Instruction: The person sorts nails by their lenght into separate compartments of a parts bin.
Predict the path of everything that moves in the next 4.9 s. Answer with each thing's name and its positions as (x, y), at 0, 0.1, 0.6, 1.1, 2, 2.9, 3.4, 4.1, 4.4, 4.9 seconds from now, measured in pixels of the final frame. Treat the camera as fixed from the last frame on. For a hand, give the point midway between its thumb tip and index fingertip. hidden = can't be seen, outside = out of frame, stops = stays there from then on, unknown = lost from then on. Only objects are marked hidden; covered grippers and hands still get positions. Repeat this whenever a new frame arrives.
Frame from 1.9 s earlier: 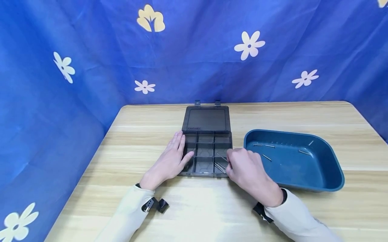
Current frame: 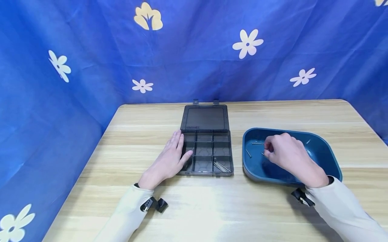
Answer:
short silver nail: (264, 155) (264, 155) (264, 155) (264, 155) (264, 155) hidden hidden (215, 158) (204, 159) (201, 168)
right hand: (256, 152) (257, 152) (259, 157) (260, 160) (259, 161) (251, 147) (238, 145) (210, 158) (200, 160) (195, 162)

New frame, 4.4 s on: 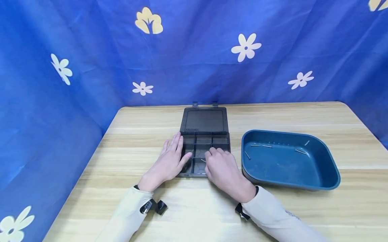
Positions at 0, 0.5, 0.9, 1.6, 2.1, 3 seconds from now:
short silver nail: (204, 161) (200, 169) hidden hidden (194, 167) (194, 167)
right hand: (199, 161) (194, 163) (196, 161) (202, 158) (214, 153) (262, 132)

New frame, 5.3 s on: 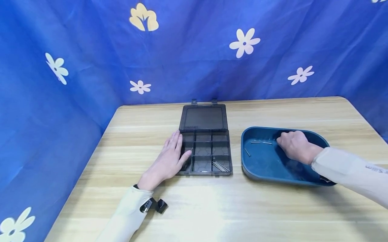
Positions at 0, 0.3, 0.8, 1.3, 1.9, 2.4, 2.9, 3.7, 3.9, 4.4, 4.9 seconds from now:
short silver nail: hidden hidden hidden hidden (268, 144) (254, 144) (228, 146) (200, 164) (199, 165) (204, 164) (204, 164)
right hand: (276, 147) (272, 149) (269, 146) (265, 150) (262, 147) (248, 146) (222, 149) (193, 167) (191, 168) (203, 152) (255, 143)

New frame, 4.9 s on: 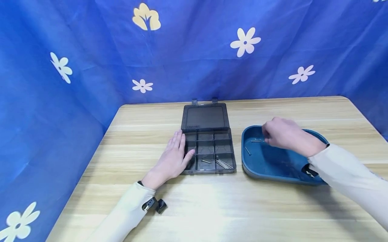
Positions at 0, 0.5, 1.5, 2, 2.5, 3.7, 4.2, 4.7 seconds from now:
short silver nail: (266, 142) (266, 141) (268, 143) (269, 137) (255, 137) (227, 141) (212, 151) hidden
right hand: (256, 141) (262, 145) (262, 146) (263, 139) (250, 140) (222, 144) (208, 152) (194, 162)

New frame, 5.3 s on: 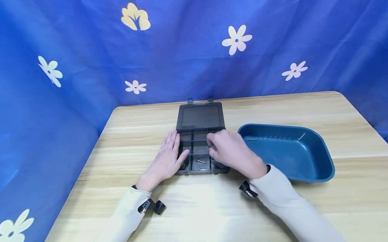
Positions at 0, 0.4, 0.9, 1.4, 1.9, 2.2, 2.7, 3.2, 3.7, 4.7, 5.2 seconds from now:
short silver nail: (252, 140) (251, 140) (250, 140) (249, 140) (249, 141) (249, 141) (249, 142) (249, 142) (249, 143) (230, 138) (215, 146)
right hand: (202, 149) (220, 135) (235, 136) (242, 141) (241, 143) (240, 144) (243, 145) (244, 145) (244, 146) (223, 141) (208, 147)

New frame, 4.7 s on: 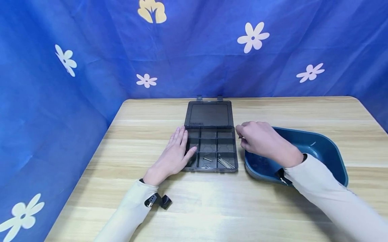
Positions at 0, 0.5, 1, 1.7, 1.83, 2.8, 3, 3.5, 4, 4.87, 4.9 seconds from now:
short silver nail: (241, 138) (225, 145) (205, 158) stops
short silver nail: (252, 150) (252, 150) (252, 150) (252, 150) (252, 150) (252, 150) (252, 150) (252, 153) (256, 150) (259, 146) (259, 146)
right hand: (234, 140) (217, 146) (194, 158) (197, 155) (207, 149) (247, 145) (246, 149) (245, 152) (249, 151) (255, 149) (255, 149)

